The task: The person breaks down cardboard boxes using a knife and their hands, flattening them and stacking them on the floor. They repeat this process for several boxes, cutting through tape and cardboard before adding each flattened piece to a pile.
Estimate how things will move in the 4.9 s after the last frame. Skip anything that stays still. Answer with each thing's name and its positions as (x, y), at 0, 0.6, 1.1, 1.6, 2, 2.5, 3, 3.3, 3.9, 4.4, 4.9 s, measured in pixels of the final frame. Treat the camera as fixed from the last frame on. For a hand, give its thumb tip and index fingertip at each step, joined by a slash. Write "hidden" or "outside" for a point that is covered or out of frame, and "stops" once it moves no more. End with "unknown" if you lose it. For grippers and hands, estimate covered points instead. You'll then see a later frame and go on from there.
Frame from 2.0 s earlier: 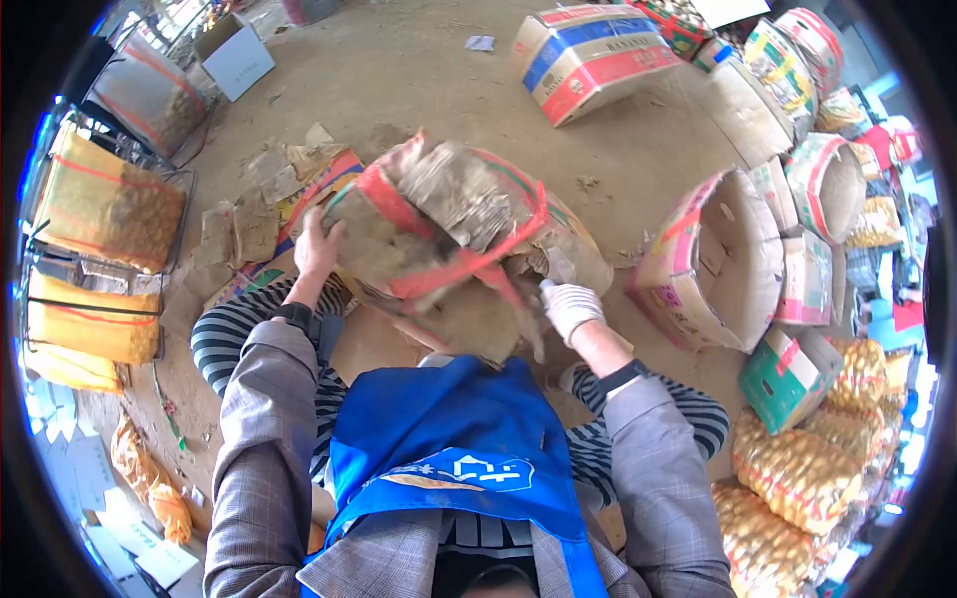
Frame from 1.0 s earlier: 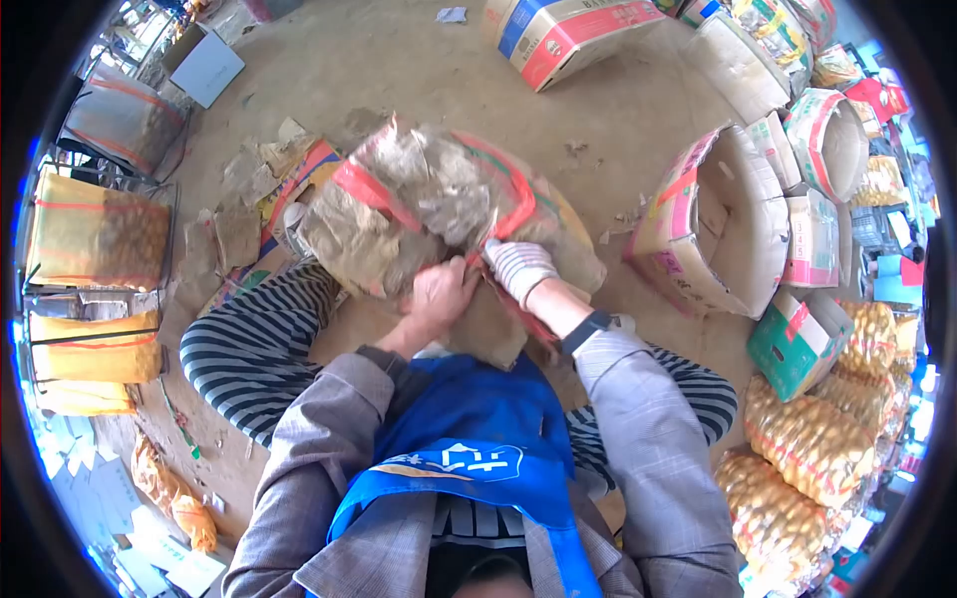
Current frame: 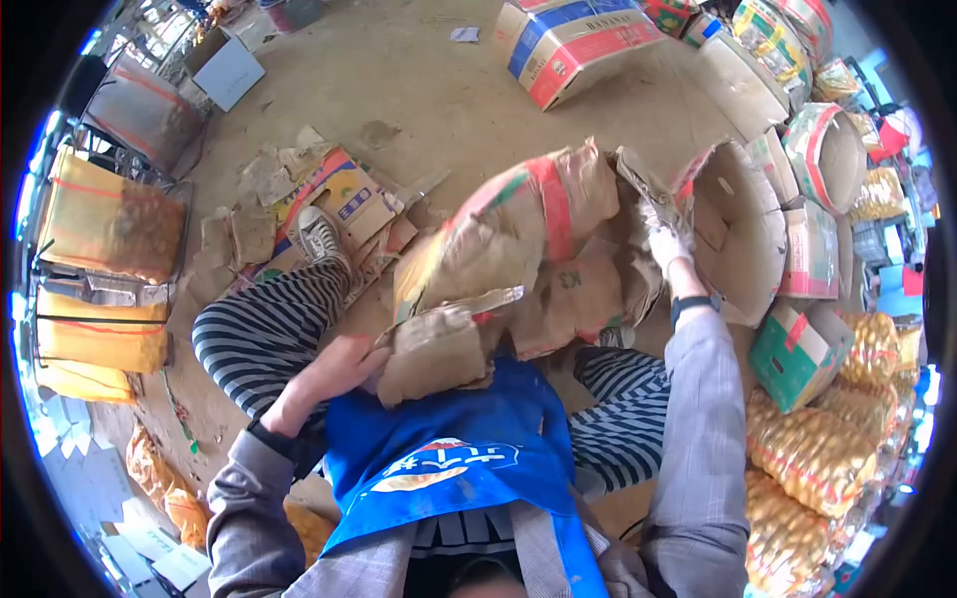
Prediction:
worn red-taped banana box: (516, 262) (549, 230) (521, 218) (490, 187) (450, 182) (433, 224) (516, 219) (528, 224) (520, 262) (512, 264) (453, 177)
wooden-handled knife: (584, 229) (584, 253) (522, 266) (499, 277) (468, 280) (558, 262) (648, 294) (617, 307) (615, 256) (599, 266) (589, 221)
left hand: (385, 356)/(374, 358) (516, 178)/(470, 125) (461, 222)/(428, 164) (420, 224)/(405, 143) (326, 222)/(336, 154) (234, 230)/(258, 188) (335, 318)/(347, 306) (447, 208)/(435, 151) (511, 293)/(506, 260) (431, 251)/(418, 250) (378, 159)/(367, 167)
right hand: (648, 217)/(650, 203) (574, 257)/(581, 256) (530, 192)/(533, 198) (466, 185)/(476, 213) (404, 221)/(417, 219) (561, 263)/(558, 254) (597, 298)/(602, 299) (572, 323)/(579, 322) (604, 275)/(615, 240) (594, 283)/(601, 254) (576, 227)/(601, 198)

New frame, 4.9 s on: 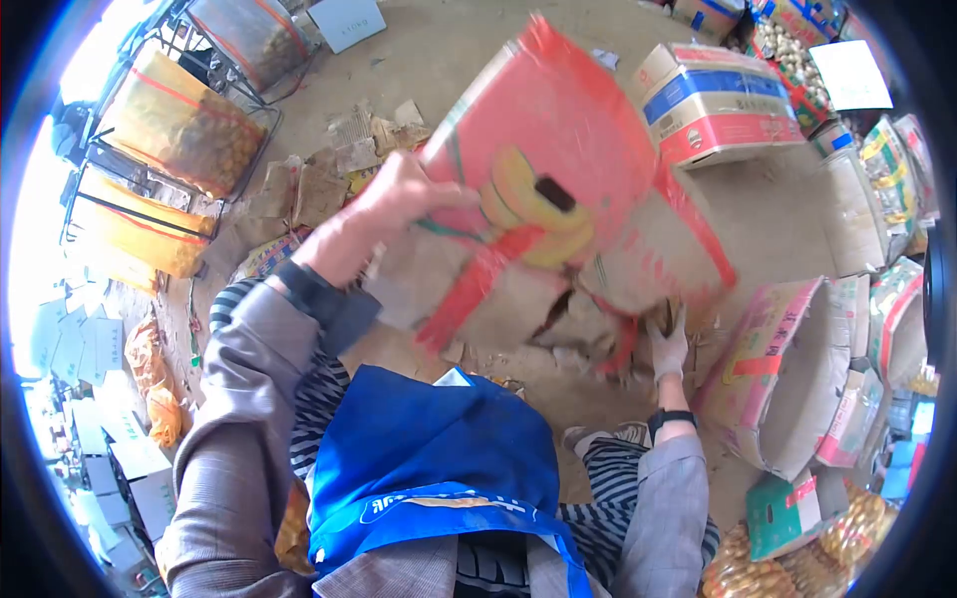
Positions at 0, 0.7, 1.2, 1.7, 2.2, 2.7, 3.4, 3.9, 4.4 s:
worn red-taped banana box: (546, 217) (208, 246) (233, 277) (251, 260) (296, 224) (313, 200) (338, 175) stops
pink-striped banana box: (770, 366) (770, 366) (770, 366) (770, 366) (770, 366) (770, 366) (782, 371) (724, 352) (592, 292)
wooden-handled knife: (665, 321) (668, 343) (722, 392) (730, 507) (708, 432) (696, 482) (731, 461) (788, 507) (714, 404)
left hand: (468, 199)/(453, 199) (182, 285)/(188, 282) (218, 311)/(223, 312) (228, 289)/(223, 296) (273, 289)/(249, 296) (269, 261)/(244, 260) (235, 268)/(228, 255) (292, 156)/(292, 101) (491, 280)/(463, 213)
right hand: (650, 323)/(686, 302) (640, 346)/(679, 320) (705, 368)/(738, 332) (783, 476)/(825, 458) (720, 367)/(744, 354) (723, 415)/(739, 416) (754, 414)/(768, 417) (829, 449)/(840, 420) (749, 342)/(742, 345)

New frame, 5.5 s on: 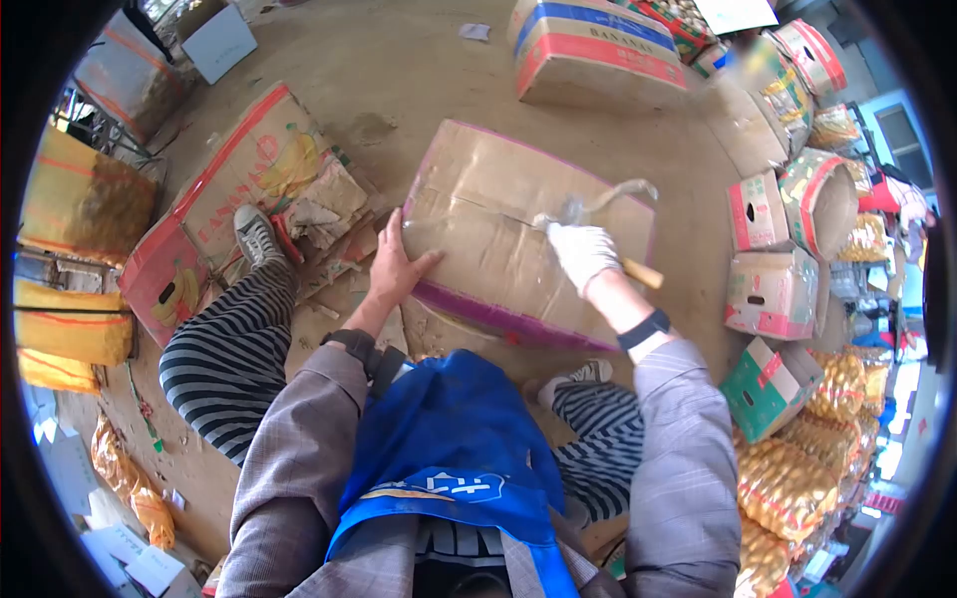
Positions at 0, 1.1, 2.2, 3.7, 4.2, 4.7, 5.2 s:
pink-striped banana box: (523, 236) (536, 240) (483, 262) (475, 262) (427, 277) (429, 283) (417, 295)
wooden-handled knife: (606, 257) (625, 245) (630, 337) (677, 311) (597, 382) (612, 387) (576, 397)
left hand: (438, 255)/(396, 207) (592, 287)/(591, 244) (515, 284)/(504, 281) (405, 419)/(412, 405) (391, 267)/(414, 276) (375, 287)/(382, 281) (372, 293)/(375, 285)
right hand: (555, 236)/(564, 240) (613, 257)/(622, 251) (636, 285)/(624, 274) (700, 252)/(665, 271) (594, 330)/(577, 306) (588, 317)/(581, 350) (517, 400)/(511, 385)

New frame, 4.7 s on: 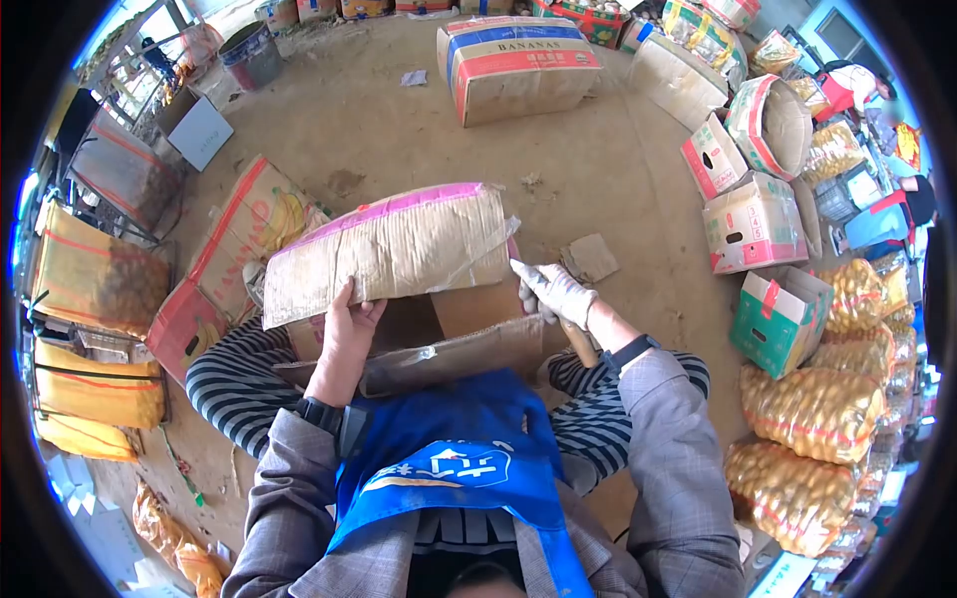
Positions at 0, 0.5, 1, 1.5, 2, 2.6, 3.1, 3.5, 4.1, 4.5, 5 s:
pink-striped banana box: (404, 284) (398, 292) (399, 287) (460, 284) (513, 311) (283, 159) (231, 273) (230, 262) (238, 285) stops
blue-and-red striped banana box: (519, 67) (519, 67) (519, 67) (519, 67) (519, 67) (519, 67) (519, 67) (519, 67) (509, 80) (532, 118) (523, 117)
wooden-handled knife: (565, 321) (543, 345) (401, 336) (598, 254) (548, 238) (487, 221) (589, 296) (566, 226) (514, 159) (572, 165) (539, 156)
left hand: (349, 280)/(355, 276) (342, 277)/(347, 276) (361, 300)/(321, 260) (310, 324)/(324, 306) (474, 430)/(474, 404) (178, 318)/(177, 267) (219, 379)/(219, 359) (206, 333)/(198, 326) (233, 303)/(221, 289) (244, 308)/(233, 299) (243, 310)/(235, 308)
right hand: (519, 263)/(528, 297) (488, 358)/(483, 348) (412, 330)/(416, 325) (576, 247)/(597, 257) (638, 271)/(626, 270) (497, 119)/(479, 132) (607, 221)/(591, 239) (536, 180)/(542, 185) (520, 160)/(509, 146) (555, 176)/(575, 143) (528, 163)/(538, 136)

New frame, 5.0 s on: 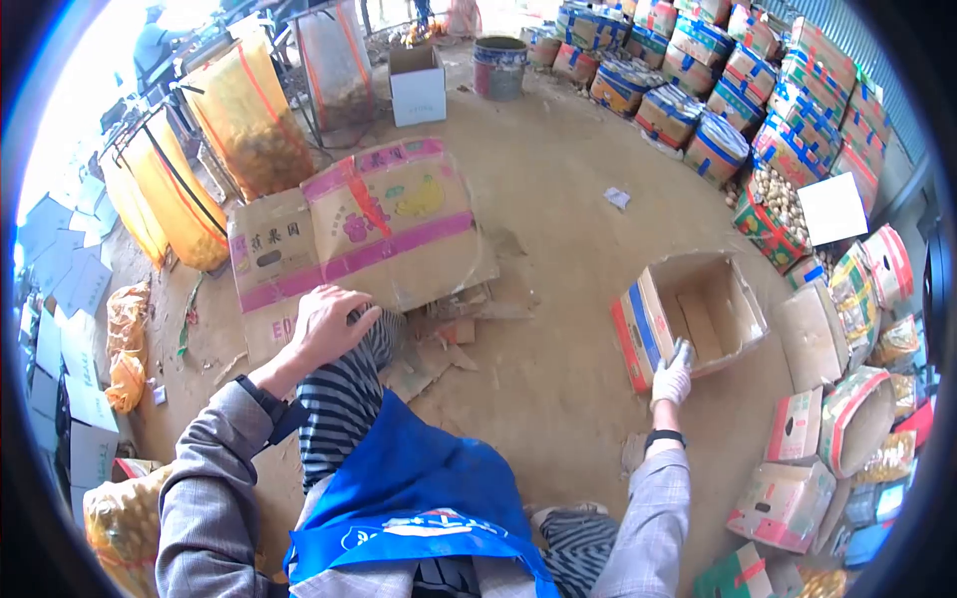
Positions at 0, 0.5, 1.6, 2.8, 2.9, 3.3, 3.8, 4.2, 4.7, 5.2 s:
blue-and-red striped banana box: (688, 317) (659, 386) (638, 414) (620, 391) (620, 387) (630, 386) (556, 407) (553, 395) (566, 408) (576, 414)
wooden-handled knife: (677, 359) (662, 447) (645, 470) (624, 482) (622, 480) (680, 530) (580, 421) (581, 418) (713, 482) (628, 413)
left hand: (374, 314)/(367, 303) (305, 287)/(311, 281) (274, 375)/(284, 378) (325, 324)/(331, 328) (319, 308)/(323, 311) (369, 259)/(377, 220) (499, 393)/(481, 346) (492, 385)/(468, 343) (493, 387)/(476, 347) (572, 440)/(566, 408)
right hand: (665, 359)/(689, 342) (656, 422)/(659, 424) (635, 447)/(642, 447) (620, 452)/(622, 455) (620, 445)/(621, 451) (726, 470)/(717, 472) (577, 416)/(577, 402) (533, 395)/(541, 389) (666, 457)/(671, 458) (609, 418)/(616, 410)

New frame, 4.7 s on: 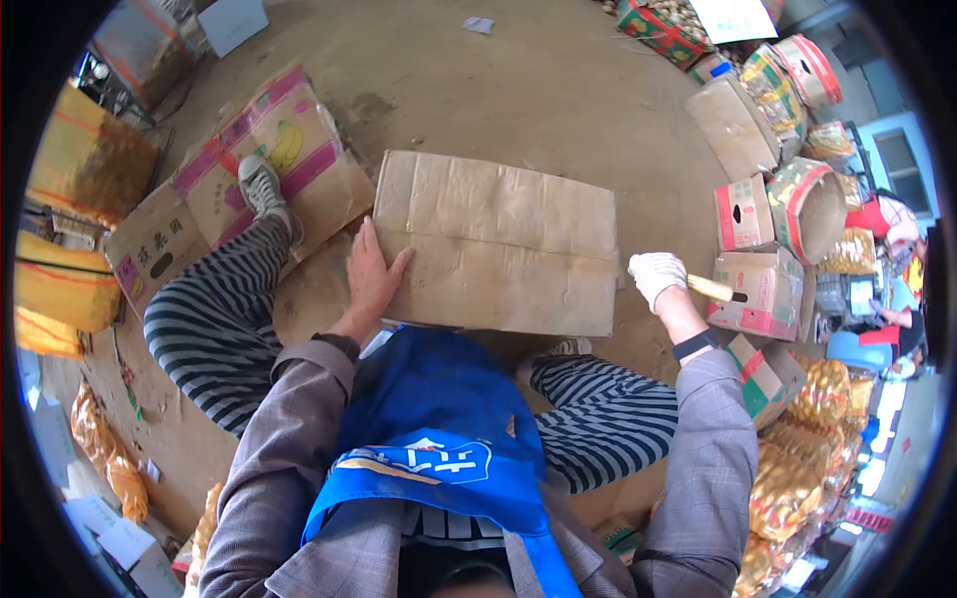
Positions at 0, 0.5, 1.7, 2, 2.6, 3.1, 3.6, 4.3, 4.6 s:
blue-and-red striped banana box: (496, 244) (501, 249) (508, 277) (488, 277) (464, 255) (590, 216) (476, 294) (425, 251) (437, 262)
wooden-handled knife: (691, 281) (568, 228) (627, 304) (665, 340) (617, 343) (733, 268) (618, 370) (549, 286) (582, 311)
left hand: (407, 255)/(369, 220) (519, 278)/(497, 245) (471, 240)/(470, 238) (455, 239)/(444, 241) (436, 191)/(429, 200) (550, 316)/(543, 297) (472, 419)/(475, 420) (373, 309)/(358, 259) (381, 257)/(341, 208)
right hand: (630, 265)/(635, 265) (549, 240)/(553, 230) (622, 305)/(621, 314) (605, 326)/(611, 327) (599, 345)/(591, 346) (735, 268)/(737, 256) (552, 361)/(557, 357) (470, 299)/(487, 296) (475, 345)/(503, 320)

